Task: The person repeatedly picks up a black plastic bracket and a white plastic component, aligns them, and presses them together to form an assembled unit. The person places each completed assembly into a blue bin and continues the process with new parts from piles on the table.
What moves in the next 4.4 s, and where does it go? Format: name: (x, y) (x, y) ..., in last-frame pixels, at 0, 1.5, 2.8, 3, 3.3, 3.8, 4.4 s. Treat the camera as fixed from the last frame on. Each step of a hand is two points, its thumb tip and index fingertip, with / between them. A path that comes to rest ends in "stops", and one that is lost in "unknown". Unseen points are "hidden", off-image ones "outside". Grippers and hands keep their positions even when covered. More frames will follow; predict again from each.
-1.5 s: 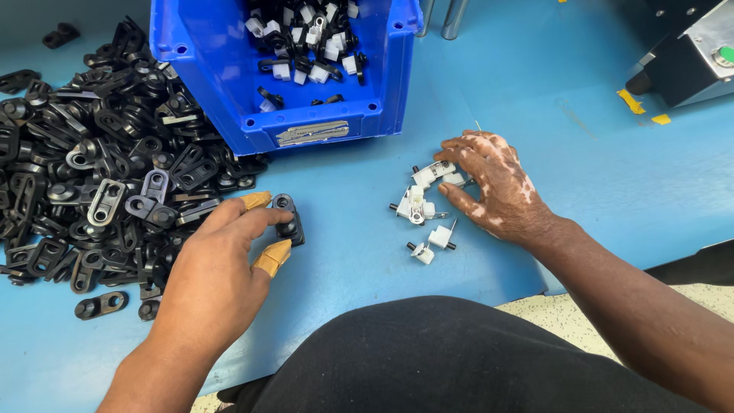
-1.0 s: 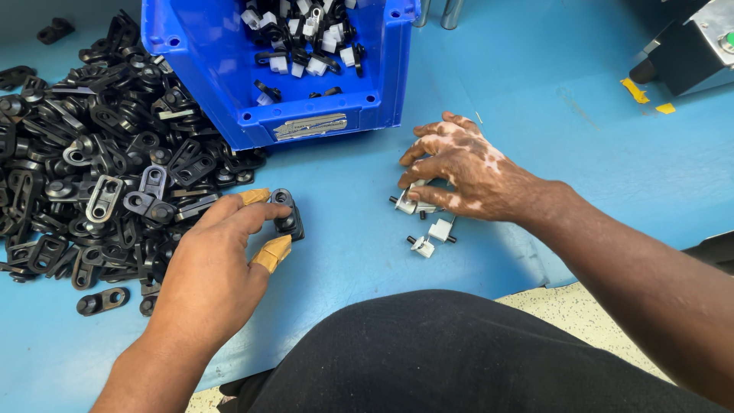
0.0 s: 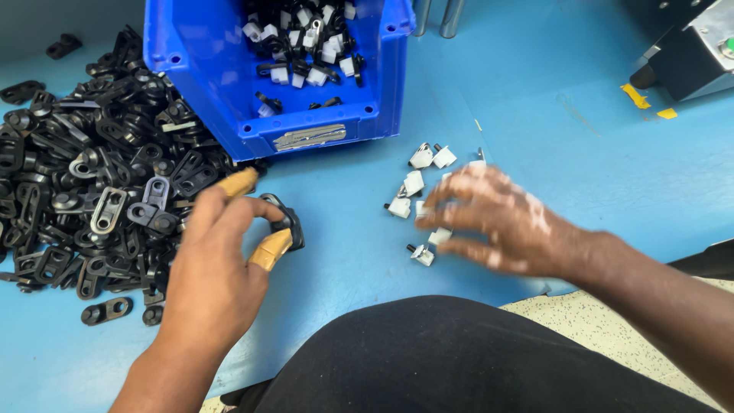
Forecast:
black plastic bracket: (283, 220) (321, 206) (347, 227) (352, 185) (360, 177) (382, 153) (341, 162)
white component with metal tab: (440, 236) (334, 210) (372, 187) (386, 172) (406, 165) (446, 169) (361, 187)
left hand: (275, 242)/(274, 214) (292, 211)/(314, 216) (334, 188)/(334, 159) (318, 204)/(312, 136) (316, 168)/(310, 96) (317, 189)/(296, 111) (294, 180)/(260, 67)
right hand: (437, 253)/(414, 228) (342, 221)/(322, 192) (346, 228)/(375, 161) (364, 231)/(411, 142) (360, 227)/(441, 148) (358, 201)/(404, 143) (317, 231)/(355, 158)

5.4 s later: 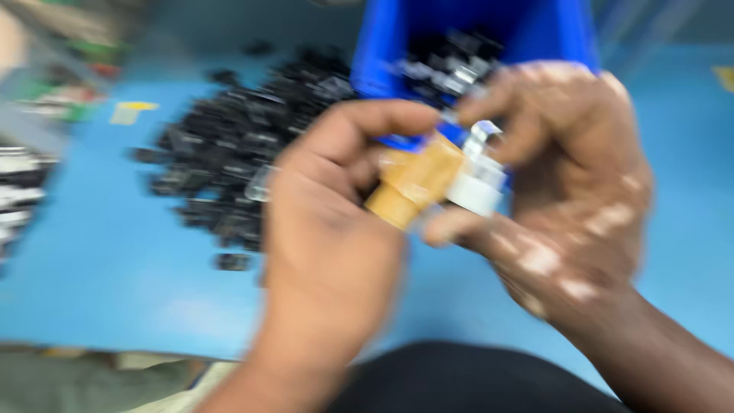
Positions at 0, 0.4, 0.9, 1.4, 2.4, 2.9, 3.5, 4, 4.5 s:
black plastic bracket: (468, 147) (380, 117) (442, 157) hidden hidden hidden hidden hidden hidden
white component with metal tab: (477, 184) (400, 164) (462, 167) hidden hidden hidden hidden hidden hidden
black plastic bracket: hidden hidden hidden (391, 218) (471, 206) (491, 170) (525, 166) (520, 148) (482, 182)
white component with metal tab: (535, 242) (535, 242) (535, 242) (495, 239) (499, 179) (521, 160) (565, 139) (603, 151) (503, 189)
left hand: (439, 156)/(434, 104) (328, 202)/(316, 138) (406, 174)/(415, 154) (401, 242)/(403, 213) (449, 184)/(466, 193) (472, 204)/(489, 154) (503, 177)/(503, 119) (493, 151)/(491, 113) (479, 156)/(480, 117)
right hand: (403, 232)/(508, 131) (337, 217)/(404, 157) (445, 195)/(466, 135) (499, 215)/(481, 215) (506, 199)/(511, 164) (528, 184)/(528, 147) (557, 178)/(603, 131) (554, 169)/(576, 129) (499, 219)/(527, 175)

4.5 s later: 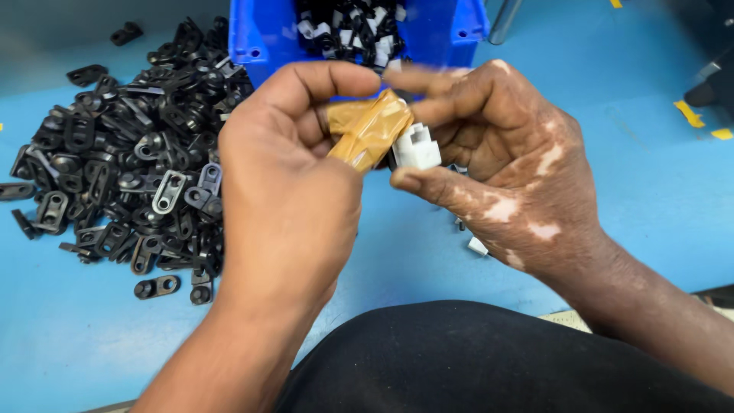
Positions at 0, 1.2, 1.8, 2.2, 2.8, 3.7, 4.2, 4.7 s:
black plastic bracket: (396, 147) (387, 51) hidden hidden hidden hidden hidden hidden
white component with metal tab: (416, 150) (383, 43) hidden hidden hidden hidden hidden hidden
black plastic bracket: hidden (314, 243) (329, 212) (357, 189) (362, 144) (397, 166) (388, 87) (381, 140)
white component with metal tab: (448, 188) (448, 188) (439, 185) (446, 166) (419, 125) (429, 155) (406, 81) (416, 110)
left hand: (379, 120)/(373, 77) (311, 214)/(302, 187) (325, 235)/(325, 221) (331, 239)/(344, 177) (339, 134)/(367, 137) (373, 151)/(403, 160) (383, 118)/(382, 47) (353, 127)/(390, 124)
right hand: (409, 184)/(429, 131) (425, 117)/(428, 62) (421, 207)/(441, 176) (442, 185)/(463, 176) (422, 145)/(426, 106) (442, 159)/(431, 129) (393, 93)/(406, 37) (414, 114)/(409, 68)

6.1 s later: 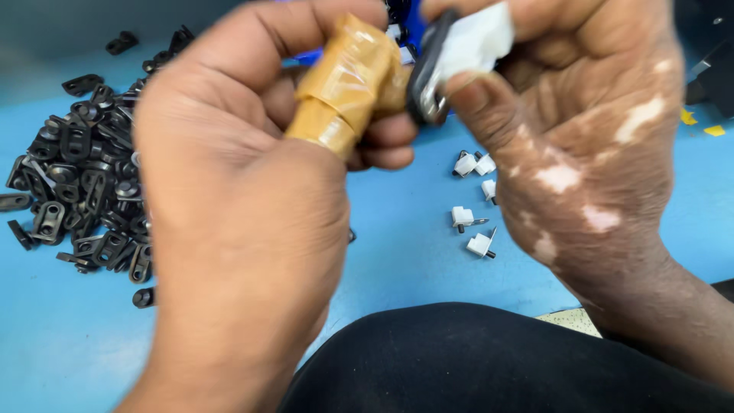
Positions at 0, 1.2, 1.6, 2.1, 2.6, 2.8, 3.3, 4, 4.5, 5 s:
black plastic bracket: (428, 69) (414, 63) (469, 80) (421, 184) hidden hidden hidden hidden hidden hidden
white component with metal tab: (473, 44) (437, 87) (474, 117) (437, 190) hidden hidden hidden hidden hidden hidden
black plastic bracket: hidden hidden hidden hidden (317, 210) (325, 201) (354, 169) (409, 145) (414, 114) (439, 106)
white component with metal tab: (462, 217) (462, 217) (460, 210) (459, 206) (458, 203) (455, 187) (451, 148) (450, 124) (444, 92) (483, 62)
left hand: (402, 20)/outside (400, 33)/outside (414, 69)/outside (350, 193)/(376, 121) (316, 228)/(321, 204) (346, 221)/(327, 189) (333, 144)/(347, 153) (385, 149)/(412, 139) (387, 111)/(391, 77) (402, 142)/(399, 100)
right hand: (449, 85)/(491, 26) (435, 126)/(460, 54) (407, 157)/(510, 48) (416, 240)/(408, 169) (451, 223)/(443, 188) (452, 213)/(454, 190) (450, 148)/(439, 137) (452, 139)/(451, 98) (443, 134)/(456, 67) (456, 116)/(504, 55)

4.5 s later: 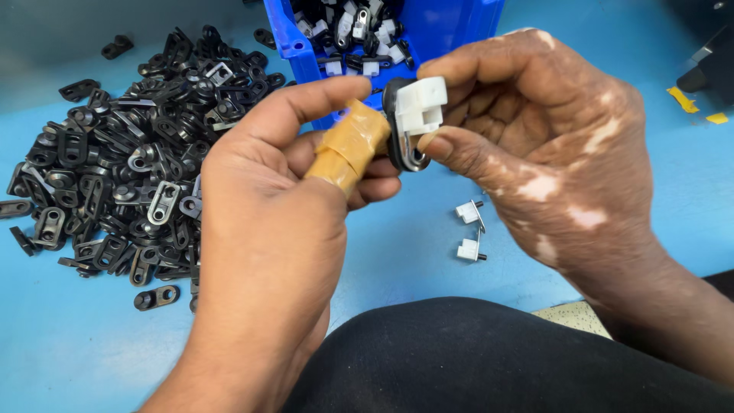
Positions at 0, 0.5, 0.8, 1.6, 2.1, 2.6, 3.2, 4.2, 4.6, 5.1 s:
black plastic bracket: (397, 124) (420, 116) (447, 103) (413, 113) (466, 124) (398, 105) hidden hidden hidden hidden
white component with metal tab: (421, 104) (454, 76) (508, 88) (459, 146) (457, 168) (424, 104) hidden hidden hidden hidden
black plastic bracket: hidden hidden hidden hidden hidden hidden (325, 226) (400, 140) (417, 152) (442, 112)
white component with metal tab: hidden hidden hidden hidden hidden hidden hidden (454, 136) (448, 134) (469, 92)
white component with metal tab: (473, 153) (473, 153) (473, 153) (473, 153) (473, 153) (473, 153) (454, 180) (462, 182) stops
white component with metal tab: (453, 154) (453, 154) (453, 154) (453, 154) (453, 154) (453, 154) (437, 170) (447, 170) stops
left hand: (371, 121)/(374, 87) (387, 152)/(382, 110) (419, 87)/(408, 48) (383, 111)/(379, 55) (438, 112)/(443, 58) (346, 216)/(342, 193) (319, 229)/(318, 200) (379, 145)/(405, 150) (392, 148)/(413, 138) (409, 129)/(411, 79)
right hand: (425, 143)/(436, 76) (434, 128)/(481, 64) (428, 129)/(461, 65) (435, 187)/(480, 110) (404, 230)/(485, 126) (446, 145)/(443, 75) (476, 172)/(459, 159) (461, 156)/(460, 118) (458, 144)/(452, 104) (461, 121)/(477, 52)

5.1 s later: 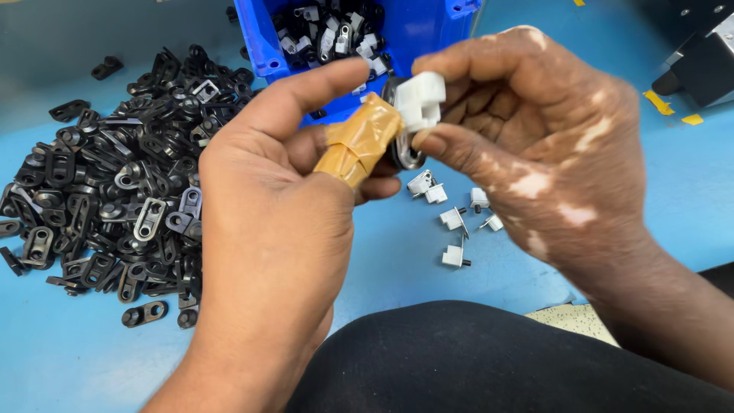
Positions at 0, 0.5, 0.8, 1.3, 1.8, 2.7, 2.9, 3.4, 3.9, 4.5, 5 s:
black plastic bracket: (398, 120) (396, 87) (386, 69) (354, 88) (392, 68) (380, 136) (369, 95) hidden hidden hidden hidden
white component with metal tab: (420, 101) (427, 63) (438, 27) (427, 67) (427, 94) (395, 150) (390, 99) hidden hidden hidden hidden
white component with metal tab: (436, 194) (436, 194) (436, 194) (436, 194) (436, 194) (436, 194) (436, 194) (411, 180) (407, 183) (398, 190) (396, 175)
left hand: (368, 138)/(370, 90) (389, 65)/(373, 10) (354, 79)/(342, 46) (317, 89)/(308, 47) (364, 85)/(348, 6) (328, 126)/(352, 114) (284, 210)/(308, 178) (266, 195)/(212, 142) (269, 248)/(250, 222) (306, 246)/(262, 207) (255, 254)/(244, 210)
right hand: (413, 129)/(425, 62) (408, 118)/(443, 37) (420, 97)/(457, 12) (371, 92)/(383, 72) (400, 122)/(415, 63) (356, 202)/(386, 138) (423, 144)/(411, 100) (414, 194)/(407, 177) (415, 194)/(402, 178) (408, 198)/(401, 184) (404, 186)/(395, 168)

